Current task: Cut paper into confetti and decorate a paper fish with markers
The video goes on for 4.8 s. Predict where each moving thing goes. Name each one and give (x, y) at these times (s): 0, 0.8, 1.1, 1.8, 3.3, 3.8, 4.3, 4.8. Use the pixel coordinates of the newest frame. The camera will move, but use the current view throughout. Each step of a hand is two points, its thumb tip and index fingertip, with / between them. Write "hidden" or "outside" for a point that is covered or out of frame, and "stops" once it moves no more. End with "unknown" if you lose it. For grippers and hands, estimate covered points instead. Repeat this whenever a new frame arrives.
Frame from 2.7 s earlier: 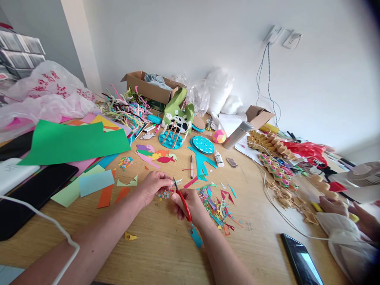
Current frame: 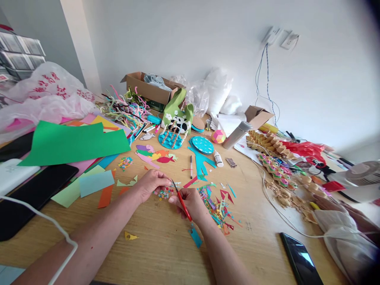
red-handled scissors: (180, 199) (191, 190) (195, 188) (200, 186) (194, 197) (195, 195) (197, 188) (206, 192)
small light blue paper piece: (176, 184) (175, 187) (177, 183) (182, 180) (169, 166) (170, 168) (176, 177) (180, 179)
left hand: (172, 183)/(170, 185) (175, 186)/(172, 187) (174, 185)/(171, 187) (164, 181)/(161, 183) (168, 169)/(167, 170) (171, 172)/(169, 173) (177, 184)/(174, 187) (181, 185)/(179, 190)
right hand: (165, 199)/(179, 204) (176, 186)/(181, 189) (182, 183)/(185, 186) (188, 179)/(191, 183) (189, 192)/(192, 195) (192, 192)/(192, 194) (184, 185)/(185, 185) (195, 181)/(192, 186)

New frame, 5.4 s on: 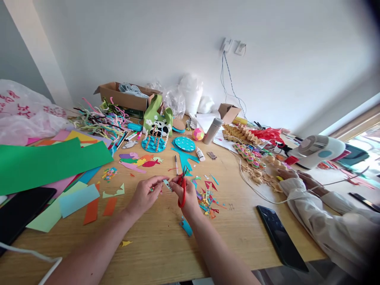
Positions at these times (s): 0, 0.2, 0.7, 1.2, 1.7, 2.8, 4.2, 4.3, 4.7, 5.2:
red-handled scissors: (183, 187) (182, 190) (178, 195) (174, 200) (173, 200) (175, 200) (202, 216) (199, 212) (174, 198) (171, 200)
small light blue paper piece: (167, 184) (166, 184) (164, 185) (156, 173) (162, 178) (163, 176) (192, 195) (187, 193) (161, 184) (158, 187)
left hand: (165, 185)/(169, 179) (164, 185)/(169, 179) (167, 185)/(164, 189) (156, 174)/(155, 175) (164, 180)/(163, 181) (160, 177)/(160, 177) (194, 195)/(191, 196) (189, 193)/(185, 194) (165, 185)/(164, 188) (161, 187)/(161, 191)
right hand: (169, 183)/(173, 184) (168, 185)/(171, 187) (162, 189)/(170, 189) (159, 200)/(171, 207) (159, 197)/(168, 204) (160, 196)/(170, 206) (195, 200)/(189, 218) (192, 197)/(187, 216) (160, 196)/(167, 208) (159, 196)/(164, 210)

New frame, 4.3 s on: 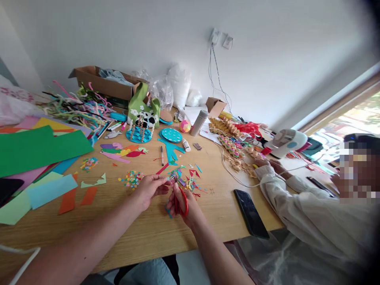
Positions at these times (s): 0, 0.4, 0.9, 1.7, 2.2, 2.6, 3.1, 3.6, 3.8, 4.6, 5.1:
red-handled scissors: (180, 196) (157, 184) (154, 186) stops
small light blue paper piece: (170, 179) (144, 171) (141, 174) stops
left hand: (172, 179)/(169, 181) (147, 171)/(147, 175) (144, 174)/(144, 178) (146, 175)/(146, 179) stops
right hand: (174, 182)/(169, 200) (142, 182)/(150, 194) (141, 182)/(147, 196) (141, 184)/(148, 197) (141, 184)/(148, 197) (141, 183)/(147, 197) (141, 184)/(149, 196) (141, 185)/(149, 196) stops

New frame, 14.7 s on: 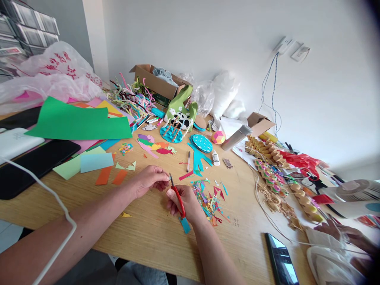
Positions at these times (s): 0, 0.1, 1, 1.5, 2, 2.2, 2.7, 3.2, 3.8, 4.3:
red-handled scissors: (178, 196) (178, 196) (177, 196) (178, 196) (178, 196) (178, 196) (178, 195) (178, 196) (177, 196) (185, 191)
left hand: (171, 180)/(170, 179) (171, 181)/(170, 180) (171, 181)/(169, 180) (171, 181)/(170, 181) (171, 180)/(169, 180) (170, 182)/(169, 181) (171, 177)/(169, 179) (171, 179)/(169, 180) (169, 179)/(169, 180) (157, 175)/(159, 178)
right hand: (164, 190)/(169, 201) (165, 191)/(169, 201) (164, 192)/(170, 200) (165, 190)/(169, 200) (163, 192)/(170, 201) (163, 192)/(171, 201) (164, 192)/(172, 202) (163, 191)/(172, 200) (163, 191)/(175, 199) (173, 182)/(182, 193)

